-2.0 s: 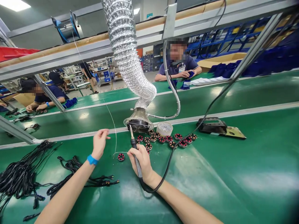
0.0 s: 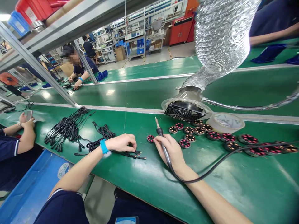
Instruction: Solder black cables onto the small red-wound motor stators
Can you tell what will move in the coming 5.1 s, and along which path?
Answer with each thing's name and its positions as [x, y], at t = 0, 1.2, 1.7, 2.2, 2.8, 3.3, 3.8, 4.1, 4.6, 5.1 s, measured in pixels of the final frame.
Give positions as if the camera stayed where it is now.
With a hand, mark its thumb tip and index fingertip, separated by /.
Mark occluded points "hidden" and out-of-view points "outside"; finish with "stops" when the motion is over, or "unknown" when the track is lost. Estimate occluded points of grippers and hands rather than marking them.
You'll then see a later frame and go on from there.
grey soldering iron: [164, 147] [169, 142] [168, 141] [165, 144] [166, 140] [163, 142] [160, 143] [167, 141] [177, 145] [178, 145]
bundled black cable: [108, 133] [120, 127] stops
left hand: [135, 151]/[136, 151] [153, 140]/[154, 138] [152, 137]/[153, 140] [149, 143]/[152, 145] [151, 142]/[150, 144] [151, 141]/[149, 144] [147, 140]/[147, 141] [145, 134]/[146, 136] stops
right hand: [156, 140]/[154, 139] [159, 137]/[159, 134] [158, 137]/[159, 132] [154, 140]/[153, 134] [154, 137]/[156, 133] [154, 138]/[152, 135] [153, 140]/[150, 135] [160, 134]/[156, 128] [165, 135]/[158, 138] [166, 135]/[158, 138]

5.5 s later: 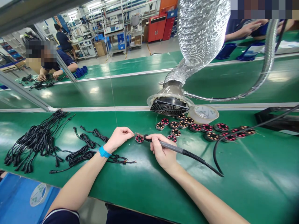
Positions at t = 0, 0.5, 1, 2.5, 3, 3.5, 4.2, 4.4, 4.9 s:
grey soldering iron: [166, 145] [153, 142] [145, 143] [170, 151] [166, 151] [171, 151] [148, 143] [144, 143] [145, 144]
right hand: [153, 136]/[146, 139] [145, 135]/[140, 132] [139, 137]/[133, 131] [155, 142]/[148, 145] [153, 143]/[146, 147] [156, 142]/[148, 144] [140, 137]/[136, 130] [138, 138]/[133, 130] [138, 139]/[133, 133]

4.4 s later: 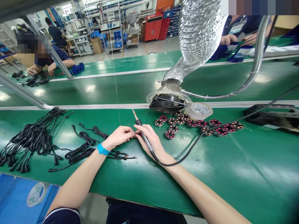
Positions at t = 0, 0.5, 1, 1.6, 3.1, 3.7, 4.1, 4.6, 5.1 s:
grey soldering iron: [145, 139] [145, 140] [145, 142] [146, 140] [167, 149] [171, 147] [158, 141] [146, 137] [149, 135]
right hand: [139, 134]/[134, 127] [139, 136]/[134, 129] [139, 137]/[133, 131] [139, 137]/[135, 129] [154, 140]/[148, 144] [157, 137]/[150, 140] [150, 134]/[145, 132] [140, 138]/[138, 125] [143, 136]/[141, 124]

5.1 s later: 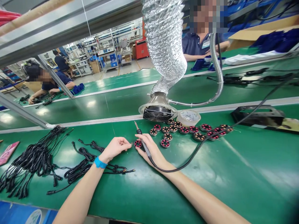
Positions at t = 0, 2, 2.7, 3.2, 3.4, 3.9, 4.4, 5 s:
grey soldering iron: [144, 146] [162, 146] [157, 155] [141, 152] [141, 151] [141, 151] stops
red-wound motor stator: [138, 144] [131, 130] stops
red-wound motor stator: [165, 143] hidden [150, 149] [137, 151] stops
bundled black cable: [97, 147] hidden [92, 149] [92, 141] stops
right hand: [139, 147]/[135, 136] [165, 147]/[156, 140] [155, 153]/[145, 148] [134, 152]/[133, 144] [134, 153]/[132, 145] [136, 152]/[132, 145] [137, 152]/[132, 145] [137, 153]/[133, 142]

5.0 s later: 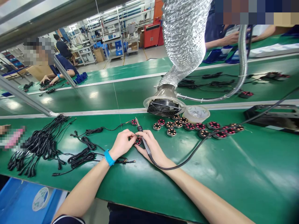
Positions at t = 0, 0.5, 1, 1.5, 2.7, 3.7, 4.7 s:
grey soldering iron: [145, 142] [145, 142] [147, 141] [147, 142] [148, 141] [149, 143] [152, 144]
bundled black cable: [88, 142] [88, 142] [88, 142] [88, 142] [88, 142] [89, 143] [98, 142]
left hand: [136, 137]/[137, 140] [135, 135]/[132, 140] [140, 137]/[139, 139] [135, 137]/[135, 140] [138, 144]/[136, 144] [126, 159]/[125, 160] [138, 141]/[138, 144]

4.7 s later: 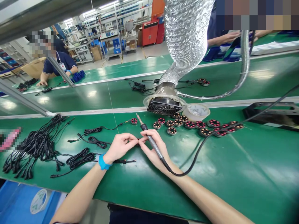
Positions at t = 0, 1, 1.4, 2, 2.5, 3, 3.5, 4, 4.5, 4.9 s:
grey soldering iron: [153, 143] [152, 147] [152, 147] [150, 146] [160, 140] [165, 143] [165, 143] [167, 142] [167, 143] [154, 142]
left hand: [139, 141]/[138, 143] [139, 143]/[137, 146] [138, 144]/[138, 147] [138, 143]/[137, 146] [133, 138]/[132, 140] stops
right hand: [142, 140]/[142, 134] [143, 143]/[138, 138] [143, 142]/[138, 137] [142, 142]/[138, 137] [150, 135]/[147, 130] [151, 137]/[147, 140] [150, 137]/[146, 140] [152, 137]/[148, 139] [152, 137]/[147, 139] [144, 136]/[140, 133]

